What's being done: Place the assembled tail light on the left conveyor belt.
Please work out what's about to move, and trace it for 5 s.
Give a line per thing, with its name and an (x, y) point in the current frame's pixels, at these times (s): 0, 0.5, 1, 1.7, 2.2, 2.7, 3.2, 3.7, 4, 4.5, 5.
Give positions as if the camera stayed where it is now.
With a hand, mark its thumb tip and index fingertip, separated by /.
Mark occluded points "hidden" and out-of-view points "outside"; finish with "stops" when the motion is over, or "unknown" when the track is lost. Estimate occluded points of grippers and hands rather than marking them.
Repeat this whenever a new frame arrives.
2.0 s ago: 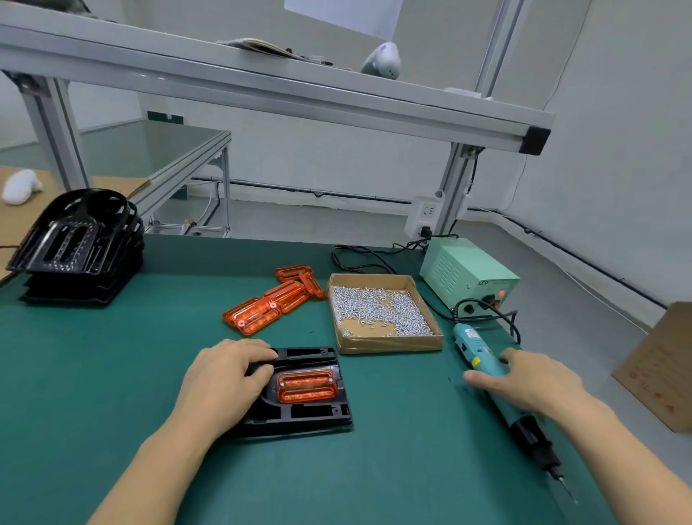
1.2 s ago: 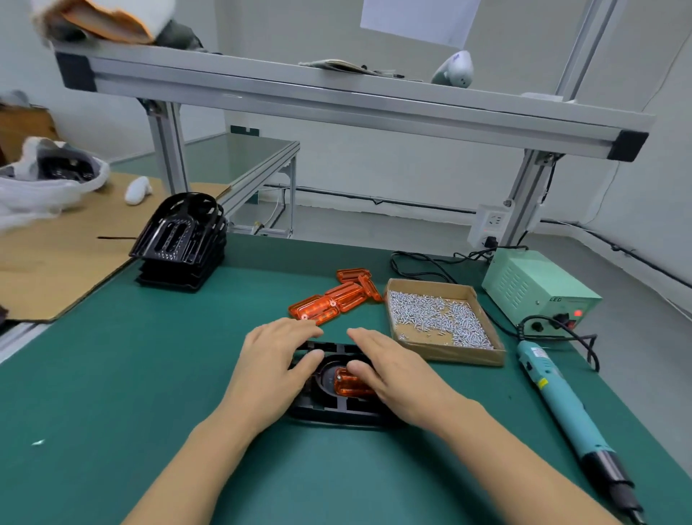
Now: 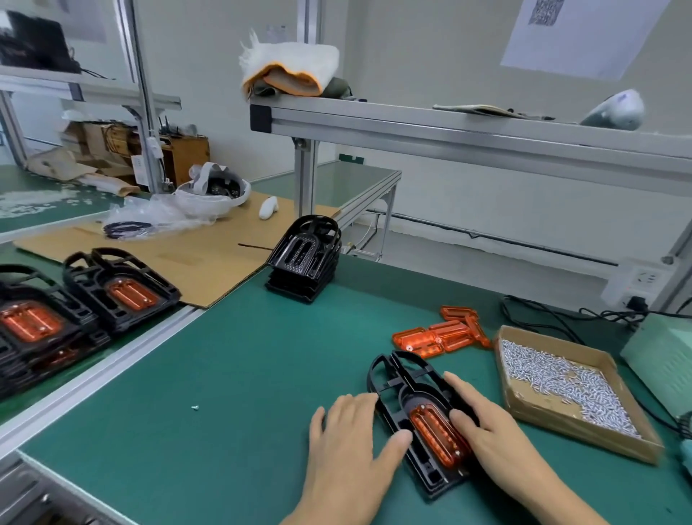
black tail light with orange lampshade: (424, 422) (349, 375) (183, 332) (6, 300) outside (4, 303) (18, 316) outside outside outside outside
left hand: (400, 420)/(375, 379) (352, 372)/(298, 333) (171, 342)/(127, 303) outside outside (20, 316)/outside (42, 316)/outside outside outside outside outside
right hand: (449, 410)/(438, 369) (377, 383)/(378, 337) (228, 335)/(218, 299) (80, 311)/(58, 291) (55, 308)/(58, 280) (51, 315)/(48, 278) (72, 319)/(63, 287) (61, 312)/(31, 296) outside outside outside

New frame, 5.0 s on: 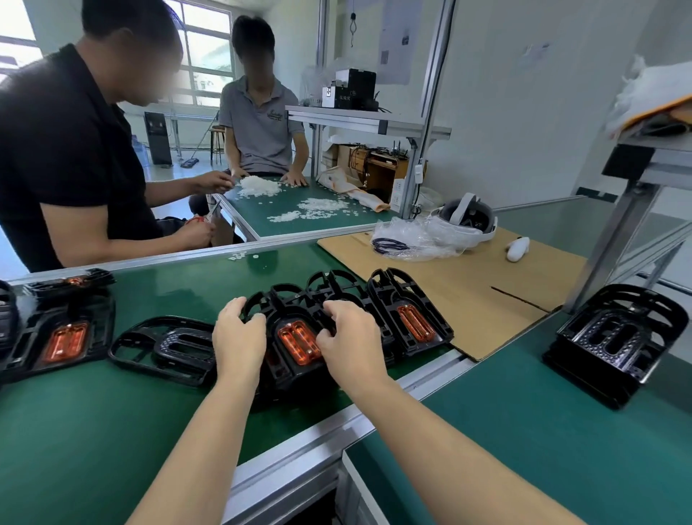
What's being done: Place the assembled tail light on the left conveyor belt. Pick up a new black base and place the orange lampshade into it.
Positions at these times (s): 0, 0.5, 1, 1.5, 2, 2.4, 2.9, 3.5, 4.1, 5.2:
black plastic base: (619, 332) (619, 332) (619, 332) (619, 332) (619, 332) (620, 331) (663, 354) outside outside outside
stack of black plastic bases: (601, 368) (601, 368) (601, 368) (601, 368) (601, 368) (594, 362) (631, 389) (687, 441) (676, 429) (676, 429)
left hand: (255, 315)/(239, 293) (277, 306)/(266, 283) (308, 309)/(289, 282) (479, 347)/(461, 308) (565, 336)/(530, 323) (599, 312)/(577, 313) (631, 344)/(635, 337) (690, 388)/(669, 364) outside outside
right hand: (327, 325)/(323, 308) (306, 344)/(305, 317) (333, 350)/(337, 313) (491, 373)/(524, 344) (633, 389)/(689, 386) (634, 358)/(669, 361) (679, 386)/outside outside outside outside

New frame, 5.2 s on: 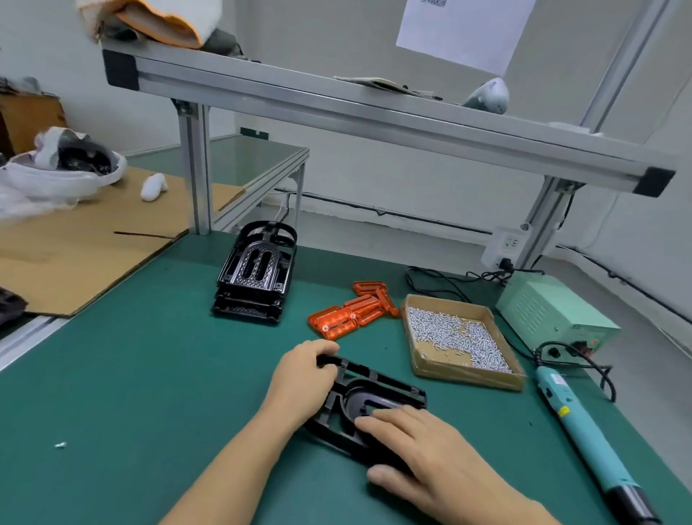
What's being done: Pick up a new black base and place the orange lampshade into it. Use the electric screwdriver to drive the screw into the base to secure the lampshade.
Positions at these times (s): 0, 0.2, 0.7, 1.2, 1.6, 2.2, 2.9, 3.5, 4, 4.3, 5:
teal electric screwdriver: (589, 438) (589, 438) (589, 438) (589, 438) (589, 438) (589, 438) (589, 438) (589, 438) (589, 438) (589, 438) (606, 445)
black plastic base: (362, 406) (364, 417) (365, 424) (366, 416) (373, 419) (373, 419) (374, 420) (373, 416) stops
orange lampshade: (338, 327) (338, 327) (336, 329) (349, 317) (392, 348) (413, 371) (399, 413) (397, 409) (397, 413) (398, 409) (405, 413)
left hand: (329, 364)/(341, 340) (328, 363)/(342, 345) (330, 359)/(346, 355) (329, 354)/(342, 350) (365, 350)/(375, 321) (392, 377)/(395, 344) (377, 399)/(390, 381) (390, 402)/(391, 372) (392, 395)/(389, 371) (389, 389)/(384, 366) (391, 390)/(389, 368)
right hand: (367, 471)/(359, 435) (369, 374)/(363, 360) (352, 323)/(329, 295) (361, 313)/(353, 307) (403, 341)/(400, 345) (423, 364)/(425, 371) (405, 393)/(406, 403) (407, 391)/(414, 402) (417, 411)/(415, 406) (482, 398)/(477, 378) (561, 431)/(589, 412)

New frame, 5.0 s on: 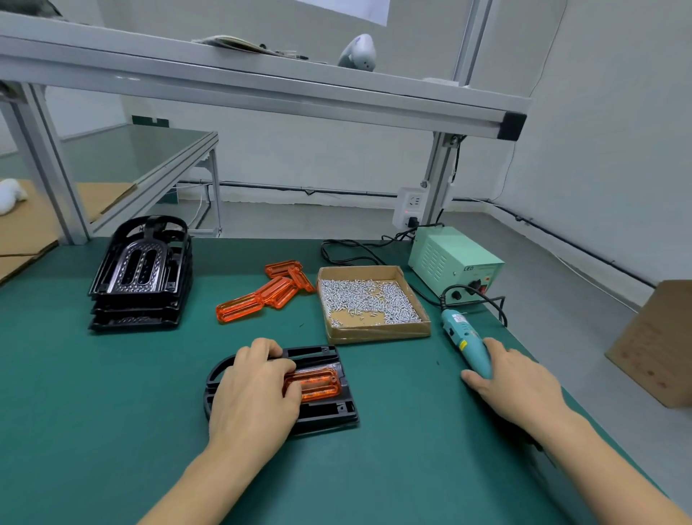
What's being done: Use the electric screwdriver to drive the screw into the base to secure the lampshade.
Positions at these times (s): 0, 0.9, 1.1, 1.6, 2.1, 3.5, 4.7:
teal electric screwdriver: (484, 366) (561, 247) (529, 255) (515, 252) (515, 256) (433, 240) (417, 237)
small silver screw: hidden hidden hidden hidden (360, 301) (329, 317) (328, 326)
left hand: (299, 366)/(299, 345) (344, 299)/(351, 296) (360, 308)/(364, 308) (356, 306)/(359, 311) (355, 300)/(366, 301) (330, 322)/(337, 314) (304, 326)/(318, 305)
right hand: (461, 363)/(483, 340) (505, 244)/(518, 229) (463, 259)/(483, 243) (454, 266)/(470, 260) (464, 267)/(474, 262) (427, 232)/(439, 228) (407, 231)/(418, 221)

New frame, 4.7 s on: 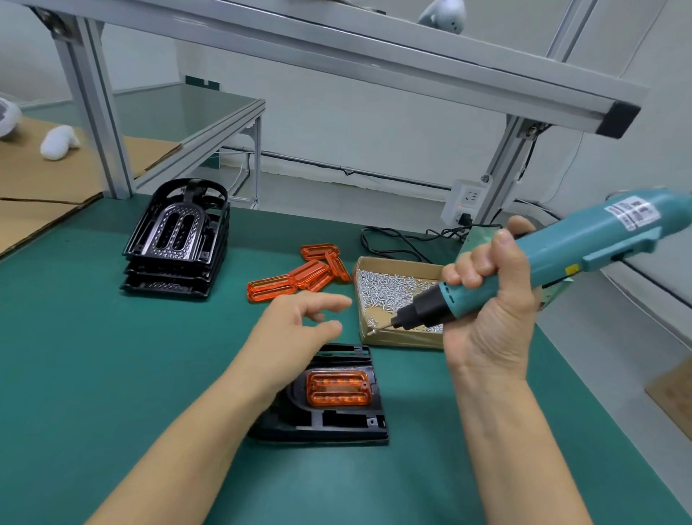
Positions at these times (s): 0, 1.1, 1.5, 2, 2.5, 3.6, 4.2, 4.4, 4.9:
teal electric screwdriver: (557, 258) (429, 256) (434, 259) (420, 261) (446, 267) (563, 283) (561, 283) (558, 282) (563, 288)
small silver screw: (372, 331) (363, 385) (361, 384) (360, 387) (359, 385) hidden hidden hidden hidden
left hand: (341, 323)/(360, 303) (346, 371)/(368, 377) (346, 372)/(370, 377) (342, 373)/(368, 378) (348, 376)/(371, 377) (354, 376)/(362, 379) (377, 308)/(378, 309) (375, 302)/(377, 307) (368, 340)/(365, 335)
right hand: (486, 234)/(503, 224) (366, 281)/(372, 255) (375, 277)/(385, 251) (359, 292)/(369, 271) (383, 297)/(378, 267) (491, 259)/(512, 253) (491, 261)/(510, 256) (488, 261)/(508, 256) (505, 257)/(523, 254)

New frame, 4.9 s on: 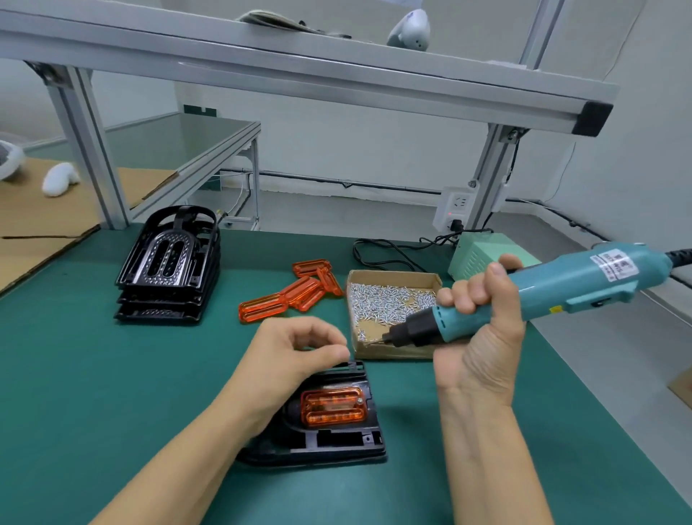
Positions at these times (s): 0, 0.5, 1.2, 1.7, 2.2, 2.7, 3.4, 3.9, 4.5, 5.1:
teal electric screwdriver: (541, 292) (506, 288) (509, 289) (510, 290) (496, 288) (438, 275) (362, 267) (345, 266) (339, 267) (347, 270)
small silver screw: (350, 353) (333, 361) (335, 366) (336, 366) (336, 373) (311, 394) (288, 408) stops
left hand: (354, 356)/(350, 351) (338, 370)/(335, 357) (339, 374)/(336, 362) (342, 375)/(339, 364) (338, 374)/(336, 368) (302, 362)/(309, 343) (302, 370)/(314, 349) (301, 373)/(317, 358) stops
right hand: (482, 265)/(499, 261) (451, 263)/(463, 257) (453, 267)/(465, 258) (453, 268)/(466, 257) (434, 278)/(448, 260) (377, 278)/(386, 260) (308, 289)/(312, 268) (289, 297)/(287, 272) (284, 297)/(294, 276) (289, 299)/(294, 273)

